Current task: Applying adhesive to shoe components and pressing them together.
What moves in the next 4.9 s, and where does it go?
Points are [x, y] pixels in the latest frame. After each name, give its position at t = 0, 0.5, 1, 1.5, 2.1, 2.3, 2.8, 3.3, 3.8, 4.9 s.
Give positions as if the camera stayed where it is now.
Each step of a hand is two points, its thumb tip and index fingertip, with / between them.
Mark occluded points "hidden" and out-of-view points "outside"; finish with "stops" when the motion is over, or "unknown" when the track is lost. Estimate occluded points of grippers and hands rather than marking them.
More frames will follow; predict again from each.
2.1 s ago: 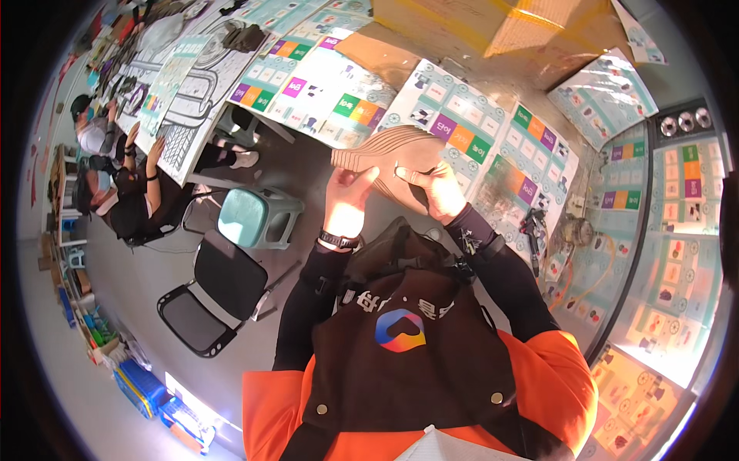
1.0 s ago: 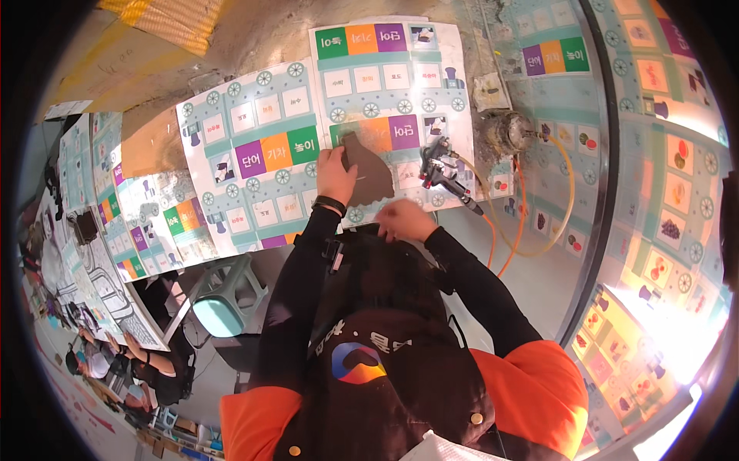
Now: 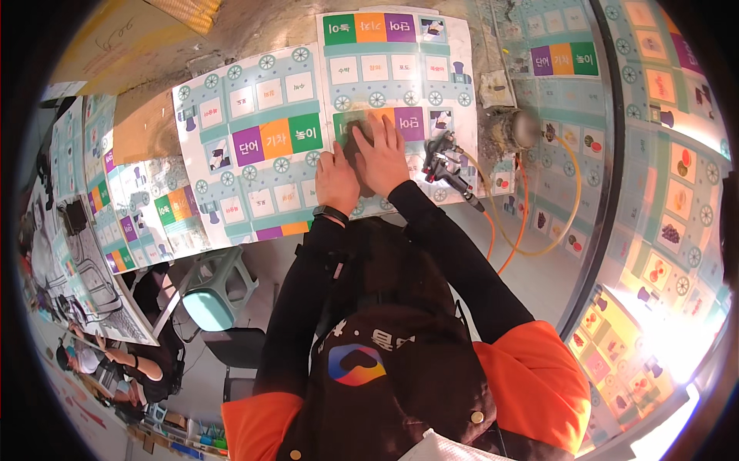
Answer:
black adhesive spray gun with hoses: [445, 165] [445, 165] [445, 165] [445, 165] [445, 165] [445, 165] [441, 156] [397, 152] [392, 144] [390, 154]
left hand: [349, 164]/[333, 142] [353, 165]/[345, 140] [360, 163]/[347, 140] [358, 163]/[345, 140] [353, 163]/[347, 140] [352, 166]/[346, 140] [367, 182]/[365, 160] stops
right hand: [361, 155]/[358, 128] [366, 151]/[370, 127] [365, 156]/[368, 133] [366, 156]/[370, 133] [368, 157]/[370, 135] [367, 156]/[372, 132] [452, 176]/[453, 152] [401, 167]/[393, 150] [402, 163]/[391, 147] [397, 172]/[395, 162]

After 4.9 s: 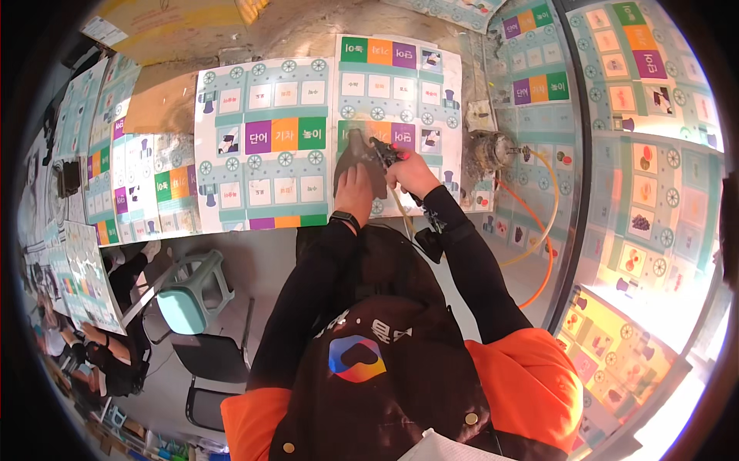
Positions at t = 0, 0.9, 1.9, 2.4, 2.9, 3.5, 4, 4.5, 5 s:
stack of brown bell-shaped shoe pieces: [359, 160] [359, 172] [357, 172] [341, 180] [151, 228] [85, 267] [66, 232] [60, 216] [66, 190]
black adhesive spray gun with hoses: [387, 156] [435, 159] [446, 182] stops
left hand: [363, 188]/[362, 167] [311, 195]/[308, 178] [285, 325]/[282, 321] [250, 314]/[252, 313] [215, 333]/[217, 329] outside/[148, 448] unknown
right hand: [391, 175]/[388, 167] [435, 175]/[442, 160] [361, 169]/[372, 139] [350, 171]/[367, 150] [161, 207]/[156, 183] [88, 257]/[79, 242] [69, 226]/[65, 213] [59, 216]/[57, 201] [62, 189]/[66, 173]

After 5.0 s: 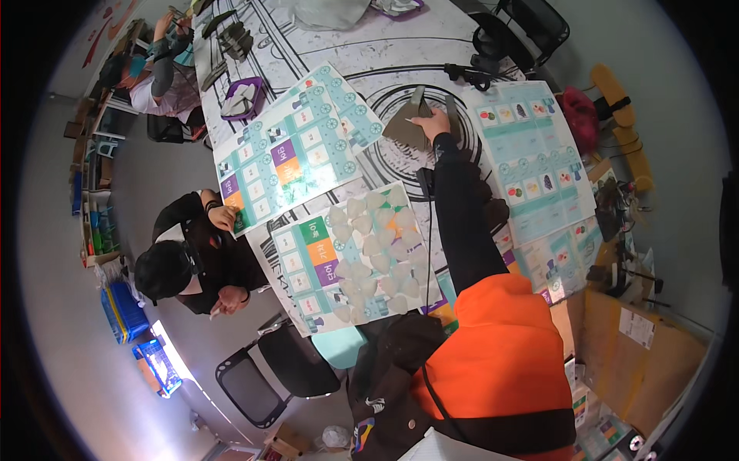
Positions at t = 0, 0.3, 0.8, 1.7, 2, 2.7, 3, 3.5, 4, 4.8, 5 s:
stack of narrow brown shoe strips: [498, 216] hidden hidden [480, 215] [491, 218] [440, 385] [460, 432] [485, 426] [502, 407] [503, 409] [508, 409]
left hand: [347, 411]/[345, 405] [356, 407]/[358, 406] [349, 400]/[349, 397] [340, 385]/[343, 384] [345, 386]/[347, 385] [394, 401]/[395, 386] [446, 428]/[461, 427] [480, 423]/[488, 422] [494, 405]/[501, 400] stops
right hand: [410, 119]/[426, 110] [421, 121]/[432, 119] [451, 189]/[453, 183] [482, 207]/[501, 199] [492, 207]/[498, 209] [449, 374]/[453, 359] [470, 417]/[474, 408] [476, 424]/[486, 414] [504, 409]/[510, 402] [504, 411]/[509, 406] [509, 414]/[523, 405]

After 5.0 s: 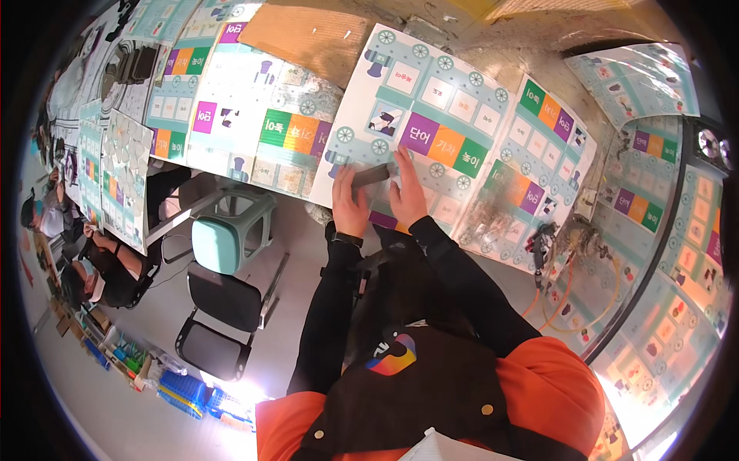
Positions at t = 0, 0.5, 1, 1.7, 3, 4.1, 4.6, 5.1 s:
stack of narrow brown shoe strips: [371, 176] [364, 190] [288, 270] [227, 319] [219, 327] [236, 306] [327, 260] [490, 183]
left hand: [361, 187]/[354, 167] [355, 195]/[353, 180] [292, 266]/[276, 252] [239, 304]/[228, 300] [223, 323]/[213, 310] [236, 306]/[231, 290] [322, 263]/[317, 241] [359, 242]/[358, 228]
right hand: [397, 185]/[396, 154] [375, 195]/[369, 181] [305, 271]/[301, 249] [246, 307]/[230, 292] [240, 319]/[232, 298] [259, 307]/[259, 283] [340, 273]/[347, 253] [486, 181]/[488, 180]

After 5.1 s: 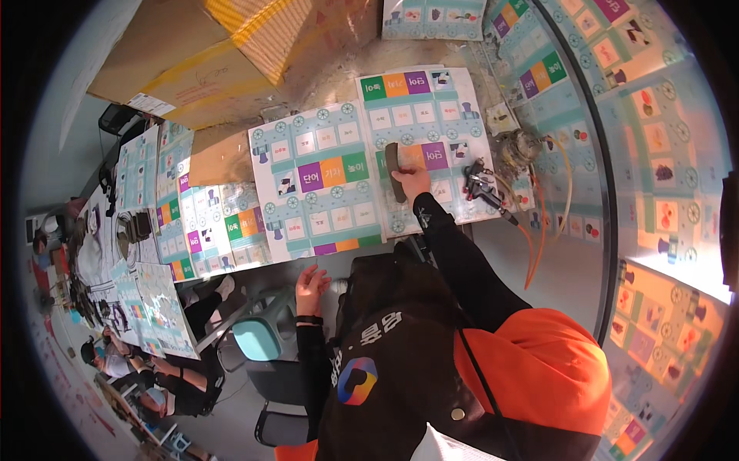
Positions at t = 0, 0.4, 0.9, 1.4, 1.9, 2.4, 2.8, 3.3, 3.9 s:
stack of narrow brown shoe strips: [395, 172] [397, 180] [402, 182] [406, 180] [404, 183] [404, 183] [403, 183] [400, 168] [404, 181]
left hand: [318, 273]/[317, 265] [324, 257]/[323, 251] [354, 227]/[353, 221] [389, 171]/[387, 165] [395, 165]/[391, 164] [393, 165]/[390, 165] [393, 165]/[390, 165] [359, 178]/[361, 172] [365, 199]/[364, 192]
right hand: [392, 173]/[399, 171] [395, 183]/[405, 185] [404, 189]/[417, 187] [412, 162]/[415, 162] [404, 160]/[411, 163] [405, 162]/[409, 165] [403, 162]/[409, 165] [400, 174]/[408, 154] [418, 175]/[427, 150]

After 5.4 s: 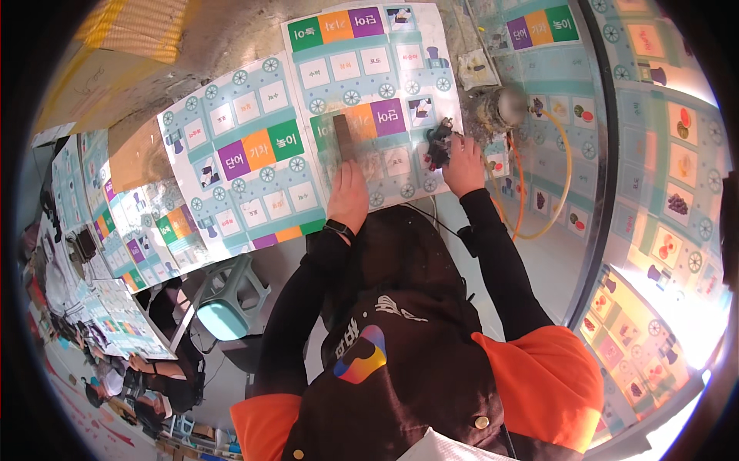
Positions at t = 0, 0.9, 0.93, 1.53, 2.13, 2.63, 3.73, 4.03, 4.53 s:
black adhesive spray gun with hoses: [440, 145] [376, 132] [377, 130] [374, 123] [371, 144] [380, 151] [444, 151] stops
right hand: [444, 162]/[450, 138] [390, 153]/[386, 144] [391, 151]/[387, 143] [386, 139]/[381, 127] [386, 158]/[378, 143] [393, 166]/[384, 148] [352, 162]/[361, 153] [348, 150]/[358, 147] [351, 144]/[366, 143]

